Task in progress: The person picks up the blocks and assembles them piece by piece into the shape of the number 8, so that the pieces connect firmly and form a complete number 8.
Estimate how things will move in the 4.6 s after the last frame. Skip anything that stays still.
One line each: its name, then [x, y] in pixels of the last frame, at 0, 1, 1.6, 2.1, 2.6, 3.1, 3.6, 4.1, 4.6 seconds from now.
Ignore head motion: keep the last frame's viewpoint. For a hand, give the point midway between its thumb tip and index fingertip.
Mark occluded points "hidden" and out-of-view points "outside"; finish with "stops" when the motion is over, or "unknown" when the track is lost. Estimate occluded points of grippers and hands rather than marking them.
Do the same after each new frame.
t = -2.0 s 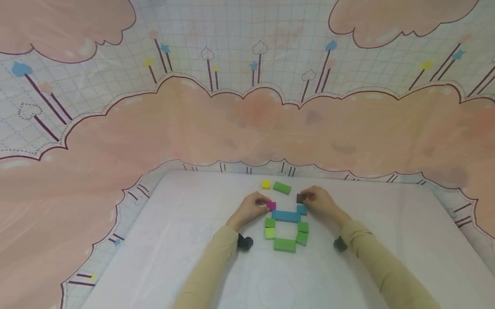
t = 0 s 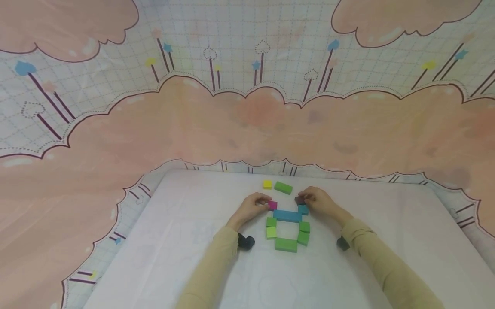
left hand: [265, 203] [263, 199] [257, 187] [257, 180] [258, 178] [260, 183] [260, 184] stops

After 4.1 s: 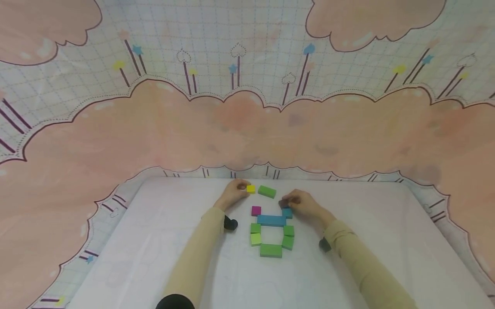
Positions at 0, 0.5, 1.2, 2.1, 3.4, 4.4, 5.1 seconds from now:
yellow cube block: [251, 189] [250, 190] [250, 195] [258, 199] stops
left hand: [244, 189] [243, 191] [244, 195] [252, 198] stops

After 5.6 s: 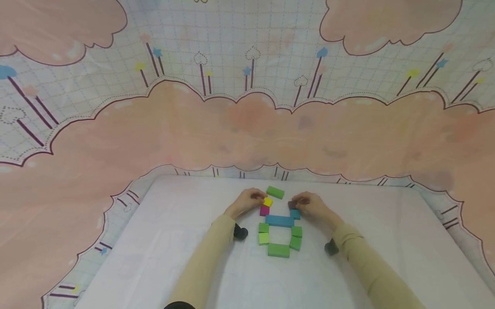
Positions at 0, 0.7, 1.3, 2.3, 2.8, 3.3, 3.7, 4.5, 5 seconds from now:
right hand: [289, 203] [285, 192] [274, 188] [270, 192] [271, 193] [273, 194] stops

